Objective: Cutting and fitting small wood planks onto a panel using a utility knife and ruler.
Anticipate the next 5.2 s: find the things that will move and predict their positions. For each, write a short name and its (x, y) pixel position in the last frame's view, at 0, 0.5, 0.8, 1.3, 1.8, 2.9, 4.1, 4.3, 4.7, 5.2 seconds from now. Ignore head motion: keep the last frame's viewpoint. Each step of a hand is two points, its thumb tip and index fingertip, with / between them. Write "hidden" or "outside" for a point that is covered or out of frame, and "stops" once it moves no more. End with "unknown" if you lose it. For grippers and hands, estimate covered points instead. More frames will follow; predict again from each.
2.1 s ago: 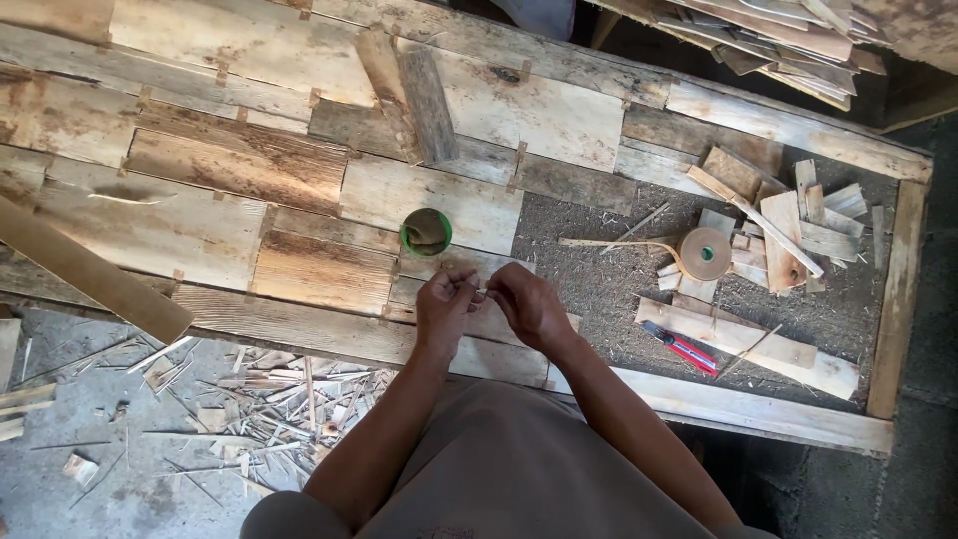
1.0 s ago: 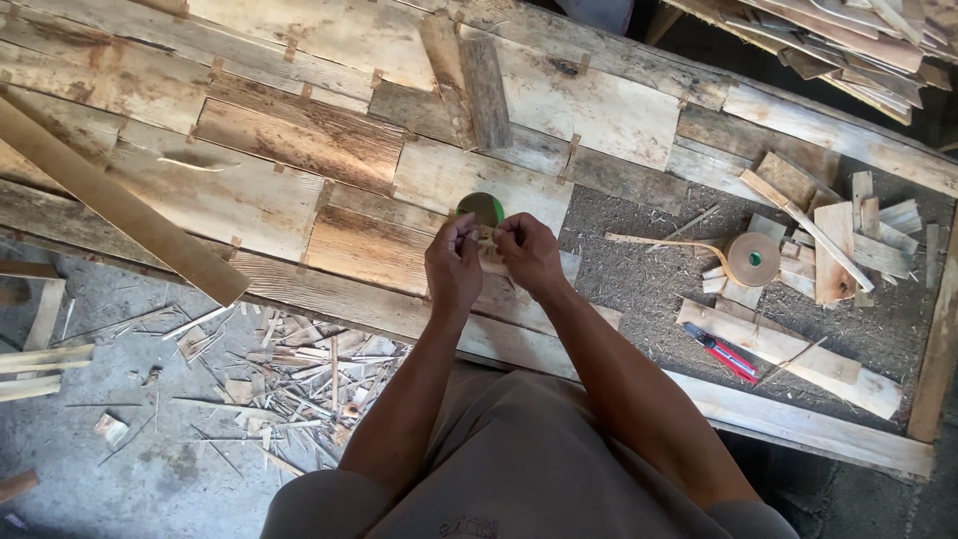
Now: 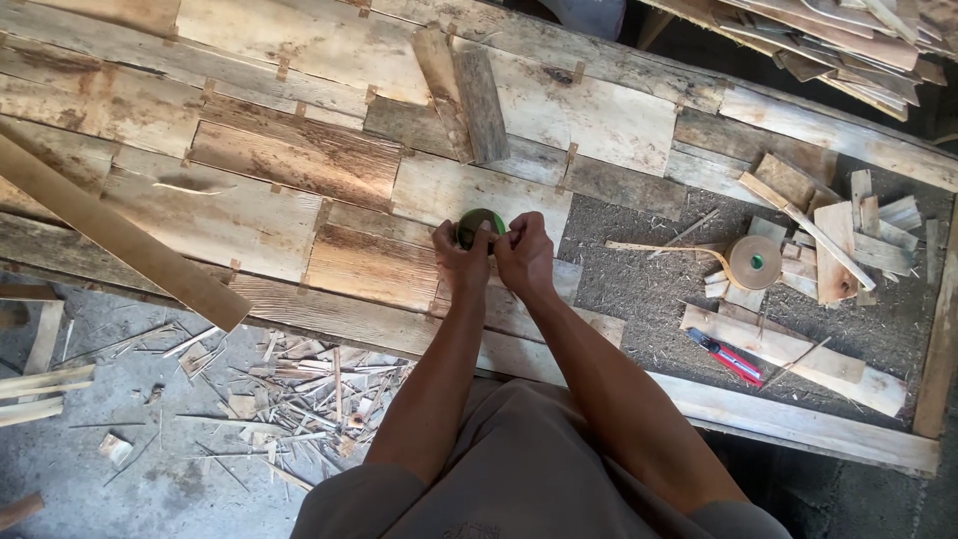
small piece of brown paper tape: (489, 234) (489, 233) (486, 234) (482, 232) (486, 230) (691, 194) (661, 173) stops
left hand: (487, 225)/(450, 222) (473, 228)/(455, 216) (478, 231)/(468, 213) (474, 232)/(459, 216) (473, 232)/(451, 219) (646, 244)/(643, 212) (661, 235)/(641, 205) stops
right hand: (503, 234)/(516, 229) (503, 235)/(516, 220) (499, 235)/(511, 216) (507, 223)/(515, 209) (505, 220)/(508, 219) (674, 202)/(674, 207) (644, 188)/(648, 189) (644, 191)/(648, 189) (639, 191)/(658, 187) (636, 186)/(661, 183)

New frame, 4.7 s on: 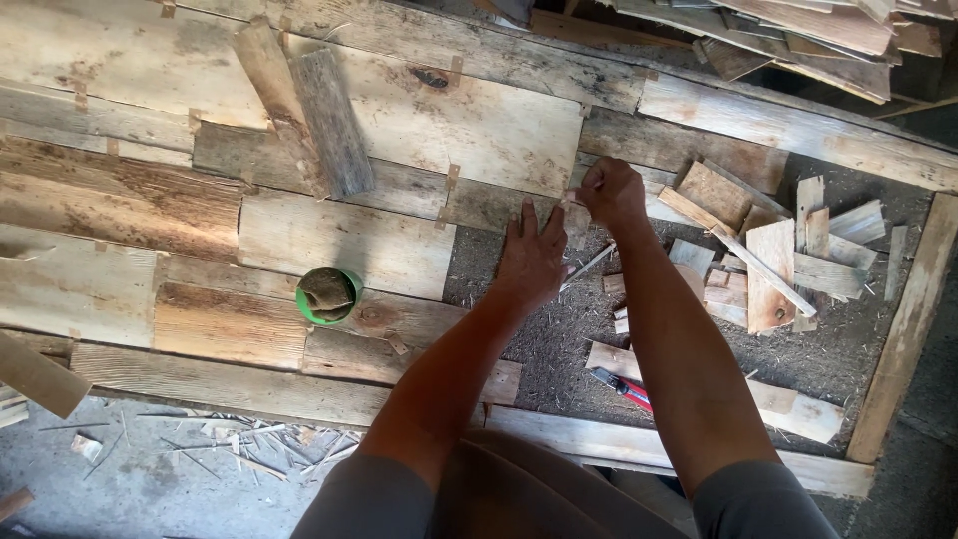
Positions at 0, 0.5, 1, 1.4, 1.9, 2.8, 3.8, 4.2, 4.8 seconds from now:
roll of brown paper tape: (683, 286) (683, 286) (683, 286) (683, 286) (683, 286) (683, 286) (683, 286) (663, 277) (674, 281)
left hand: (572, 269)/(560, 226) (571, 271)/(559, 225) (571, 276)/(558, 220) (568, 272)/(559, 218) (570, 272)/(560, 225) (541, 316)/(529, 271) (352, 417)/(337, 425) (323, 417)/(345, 423) (322, 423)/(357, 414)
right hand: (566, 196)/(591, 191) (561, 189)/(593, 187) (563, 195)/(593, 183) (570, 195)/(601, 188) (562, 186)/(596, 185) (608, 173)/(607, 173) (588, 353)/(621, 339) (605, 299)/(704, 256) (620, 294)/(718, 243)

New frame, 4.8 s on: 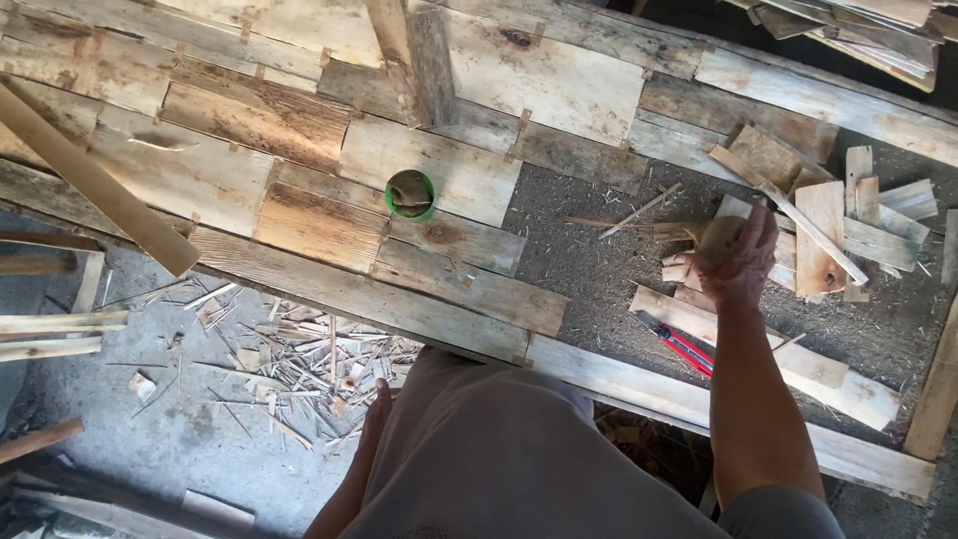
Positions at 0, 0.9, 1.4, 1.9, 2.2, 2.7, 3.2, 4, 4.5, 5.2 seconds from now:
roll of brown paper tape: (724, 243) (794, 306) (799, 336) stops
short mottled tan plank: (394, 49) (394, 49) (394, 49) (394, 49) (394, 49) (394, 49) (402, 59) (401, 46) (406, 48) (490, 173)
left hand: (377, 379)/(404, 391) (391, 352)/(414, 374) (373, 351)/(394, 378) (384, 366)/(403, 394) (374, 368)/(393, 398) (377, 198)/(379, 197) (415, 135)/(407, 127) (436, 116)/(396, 102) (420, 106)/(410, 107) (438, 204)/(437, 195)
right hand: (674, 261)/(763, 202) (761, 279)/(858, 311) (576, 258)/(600, 216) (567, 247)/(595, 202) (609, 250)/(657, 223) (592, 319)/(630, 285) (585, 361)/(620, 337) (563, 361)/(595, 334) (563, 361)/(595, 335) (599, 299)/(601, 285)

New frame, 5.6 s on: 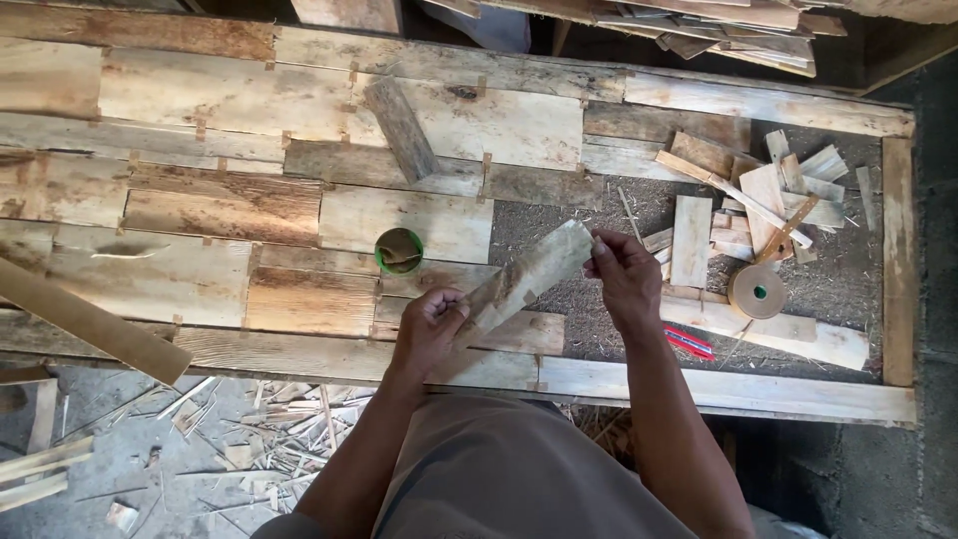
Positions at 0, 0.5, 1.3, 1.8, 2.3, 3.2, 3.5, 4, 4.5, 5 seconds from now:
short mottled tan plank: (519, 281) (543, 302) (545, 245) (550, 287) (567, 243) (554, 255) stops
left hand: (464, 308)/(465, 300) (497, 321)/(496, 315) (505, 288)/(509, 274) (497, 286)/(507, 277) (467, 249)/(470, 239) (481, 284)/(484, 262) stops
right hand: (597, 245)/(593, 234) (621, 255)/(629, 259) (717, 305)/(717, 304) (641, 293)/(637, 284) (636, 260)/(632, 259) (613, 269)/(614, 270) (610, 271)/(619, 270) (551, 279)/(558, 270) (553, 274)/(557, 270) (552, 272)/(559, 259)

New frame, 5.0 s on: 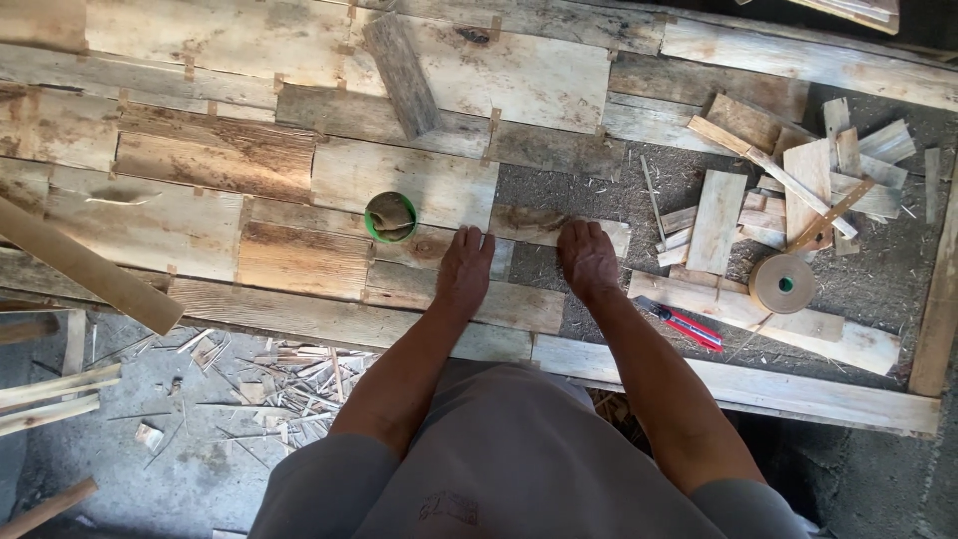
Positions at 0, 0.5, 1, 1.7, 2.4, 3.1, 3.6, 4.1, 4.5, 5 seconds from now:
long pale wide plank: (775, 325) (775, 325) (775, 325) (775, 325) (775, 325) (775, 325) (789, 316) (788, 318) (794, 332) (798, 341)
narrow beige plank: (735, 307) (735, 307) (735, 307) (735, 307) (735, 307) (735, 307) (735, 307) (731, 304) (729, 311) (715, 311)
left hand: (477, 258)/(486, 233) (475, 260)/(487, 232) (471, 258)/(486, 230) (473, 260)/(482, 227) (490, 268)/(483, 228) (507, 300)/(506, 268) (521, 315)/(523, 283) (526, 320)/(526, 289) (529, 321)/(534, 286) (531, 321)/(536, 289)
right hand: (563, 248)/(572, 234) (645, 239)/(645, 227) (630, 247)/(625, 244) (707, 284)/(705, 288) (765, 355)/(769, 355) (790, 349)/(797, 345) (805, 348)/(830, 304) (807, 349)/(824, 303) (812, 363)/(834, 314) (832, 371)/(866, 331)

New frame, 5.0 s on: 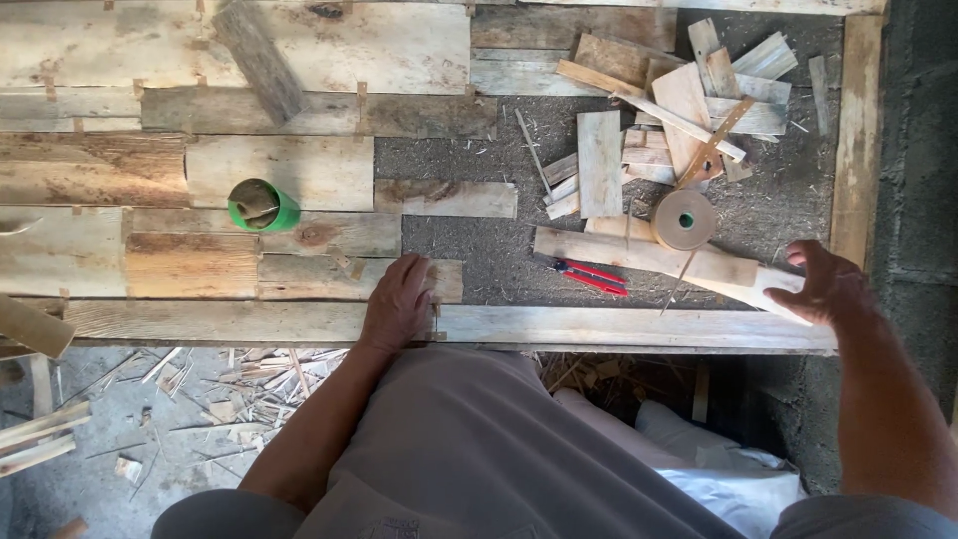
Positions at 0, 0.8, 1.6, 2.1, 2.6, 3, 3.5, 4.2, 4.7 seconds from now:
long pale wide plank: (704, 269) (715, 265) (796, 254) (822, 233) (861, 201) (419, 142) (255, 177) (175, 128) (410, 144)
short whitish rectangular offcut: (599, 163) (599, 163) (599, 163) (599, 163) (599, 163) (599, 163) (599, 163) (618, 169) (579, 179)
left hand: (431, 293)/(427, 259) (427, 296)/(427, 262) (435, 299)/(435, 277) (437, 298)/(435, 279) (437, 294)/(436, 272) (447, 248)/(456, 239) (312, 236)/(322, 229) (241, 212)/(252, 200) (374, 181)/(386, 170)
right hand: (765, 296)/(796, 249) (743, 305)/(763, 258) (838, 285)/(847, 231) unknown

